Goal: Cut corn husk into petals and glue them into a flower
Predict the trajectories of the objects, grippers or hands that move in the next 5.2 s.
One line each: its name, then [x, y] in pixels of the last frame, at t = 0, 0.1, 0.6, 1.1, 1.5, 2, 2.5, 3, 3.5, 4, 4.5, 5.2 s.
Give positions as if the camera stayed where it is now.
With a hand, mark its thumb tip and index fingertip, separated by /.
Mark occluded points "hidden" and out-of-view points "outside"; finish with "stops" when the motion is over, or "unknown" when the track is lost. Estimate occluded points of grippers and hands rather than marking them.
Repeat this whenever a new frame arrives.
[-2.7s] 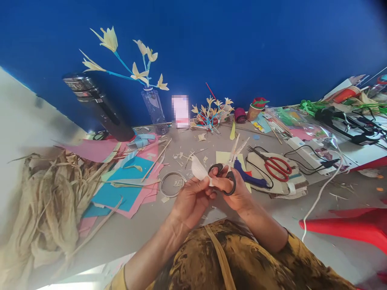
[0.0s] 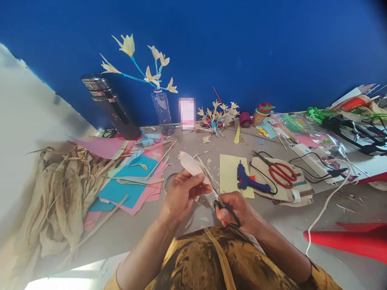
black-handled scissors: [217, 197] [217, 198] [218, 199] [218, 202] [218, 202] [218, 202] [219, 202] [219, 203] [220, 201] [222, 208] [231, 204] [238, 205]
long pale corn husk piece: [192, 165] [191, 165] [187, 162] [191, 163] [195, 162] [197, 162] [198, 165] [201, 162] [204, 163] [198, 169] [204, 195] [202, 189]
left hand: [206, 176]/[203, 178] [206, 176]/[203, 179] [203, 175]/[202, 177] [204, 174]/[203, 178] [202, 174]/[202, 178] [204, 174]/[202, 181] [203, 174]/[202, 184] [207, 185]/[208, 189] [212, 187]/[209, 192] [192, 167]/[192, 160] [209, 190]/[214, 186] [203, 182]/[195, 191]
right hand: [217, 215]/[223, 222] [216, 216]/[223, 222] [215, 216]/[223, 222] [214, 224]/[224, 226] [214, 219]/[225, 225] [216, 221]/[224, 228] [216, 224]/[226, 226] [214, 226]/[228, 225] [215, 220]/[228, 223] [214, 221]/[237, 218] [232, 216]/[249, 213] [238, 232]/[251, 218]

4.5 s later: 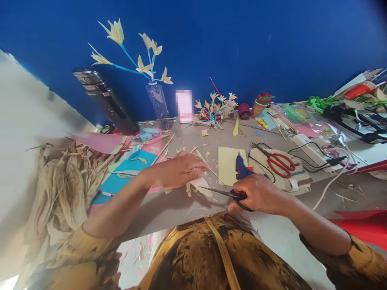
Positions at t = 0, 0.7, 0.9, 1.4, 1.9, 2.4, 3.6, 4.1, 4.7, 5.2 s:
black-handled scissors: [229, 194] [235, 194] [235, 196] [230, 193] [222, 188] [229, 153] [223, 162] [226, 163] [226, 162] [219, 165]
long pale corn husk piece: [200, 184] [198, 179] [199, 182] [197, 183] [186, 182] [186, 182] hidden hidden hidden hidden
small corn husk petal: hidden hidden hidden hidden hidden [204, 160] [210, 187] [214, 185] [207, 170] [203, 171]
left hand: [205, 180]/[210, 176] [200, 173]/[192, 181] [201, 175]/[193, 183] [205, 175]/[201, 180] [209, 168]/[205, 169] [207, 161]/[205, 153] [216, 190]/[210, 192] [217, 188]/[212, 190] [206, 175]/[203, 179] [205, 174]/[202, 178]
right hand: [229, 205]/[246, 202] [234, 219]/[248, 206] [235, 217]/[254, 198] [229, 210]/[250, 196] [220, 204]/[238, 195] [215, 166]/[214, 167] [212, 183]/[213, 181] [216, 182]/[216, 180] [211, 174]/[212, 171] [206, 182]/[208, 181]

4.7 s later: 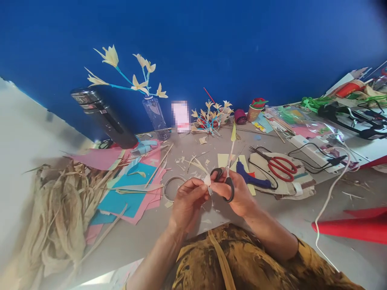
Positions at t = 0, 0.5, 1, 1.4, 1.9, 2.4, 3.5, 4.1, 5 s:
black-handled scissors: [227, 172] [220, 176] [209, 198] [209, 197] [211, 197] [211, 198] [217, 192] [222, 208] [221, 211]
small corn husk petal: [207, 181] [204, 183] [198, 176] [197, 175] [199, 177] [200, 179] [205, 185] [203, 192] [201, 194]
left hand: [207, 187]/[205, 191] [206, 187]/[203, 190] [201, 179]/[197, 187] [201, 179]/[198, 187] [202, 182]/[199, 187] [202, 184]/[200, 189] [202, 189]/[200, 189] [202, 189]/[198, 182] [198, 192]/[195, 186]
right hand: [212, 186]/[213, 181] [207, 195]/[210, 193] [203, 208]/[211, 214] [199, 210]/[212, 214] [205, 210]/[213, 223] [208, 212]/[215, 223] [216, 203]/[217, 218] [231, 226]/[235, 236] [221, 229]/[236, 236]

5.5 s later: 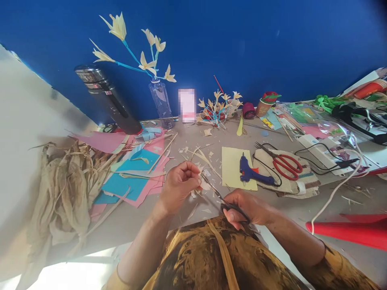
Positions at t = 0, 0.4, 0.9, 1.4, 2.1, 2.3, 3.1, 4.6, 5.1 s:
black-handled scissors: [223, 201] [222, 198] [222, 200] [222, 201] [225, 201] [225, 200] [225, 200] [230, 177] [225, 170]
right hand: [224, 219]/[235, 226] [224, 215]/[233, 225] [223, 217]/[233, 225] [222, 219]/[234, 227] [224, 218]/[234, 221] [224, 219]/[235, 221] [224, 219]/[235, 221] [218, 197]/[221, 196] [209, 185]/[210, 182]

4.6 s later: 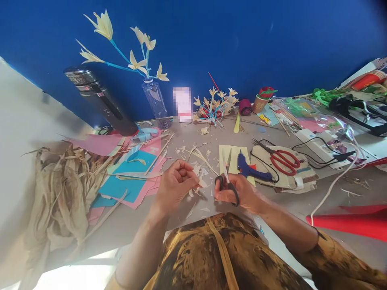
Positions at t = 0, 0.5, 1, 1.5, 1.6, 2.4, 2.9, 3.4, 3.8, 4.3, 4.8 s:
black-handled scissors: [226, 176] [220, 169] [211, 168] [205, 169] [205, 169] [217, 167] [223, 166] [223, 165] [222, 166] [211, 175] [209, 197]
small corn husk petal: [201, 183] [200, 183] [192, 181] [185, 182] [185, 181] [196, 181] [201, 178] [201, 176] [199, 174] [192, 177] [193, 183]
left hand: [201, 179]/[191, 172] [198, 177]/[190, 176] [190, 177]/[183, 177] [182, 179]/[175, 181] [182, 179]/[175, 182] [193, 180]/[185, 181] [197, 179]/[187, 179] [197, 178]/[189, 178] [199, 178]/[198, 182] [192, 179]/[190, 182] [192, 184]/[189, 188]
right hand: [214, 197]/[218, 195] [205, 184]/[207, 181] [192, 183]/[200, 177] [189, 183]/[195, 179] [187, 184]/[195, 177] [199, 180]/[203, 176] [207, 177]/[211, 172] [205, 175]/[209, 171] [204, 175]/[208, 171] [206, 186]/[206, 190] [211, 212]/[224, 222]

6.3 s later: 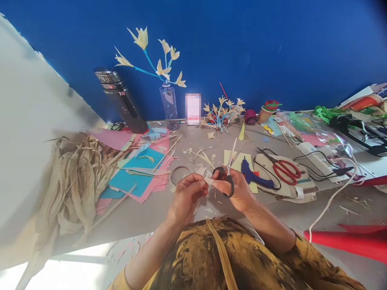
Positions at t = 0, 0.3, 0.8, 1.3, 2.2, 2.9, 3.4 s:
black-handled scissors: [227, 170] [225, 172] [221, 197] [221, 197] [224, 168] [223, 181] [221, 200]
small corn husk petal: [209, 180] [208, 183] [204, 182] [203, 183] [210, 183] [199, 171] [204, 138]
left hand: [207, 183]/[204, 185] [207, 183]/[203, 186] [205, 186]/[203, 190] [206, 186]/[203, 192] [207, 184]/[204, 187] [199, 176]/[195, 175] [207, 140]/[200, 141]
right hand: [211, 183]/[214, 180] [214, 184]/[214, 186] [225, 208]/[233, 219] [221, 209]/[235, 219] [213, 182]/[214, 180] [213, 190]/[214, 188] [214, 207]/[218, 203]

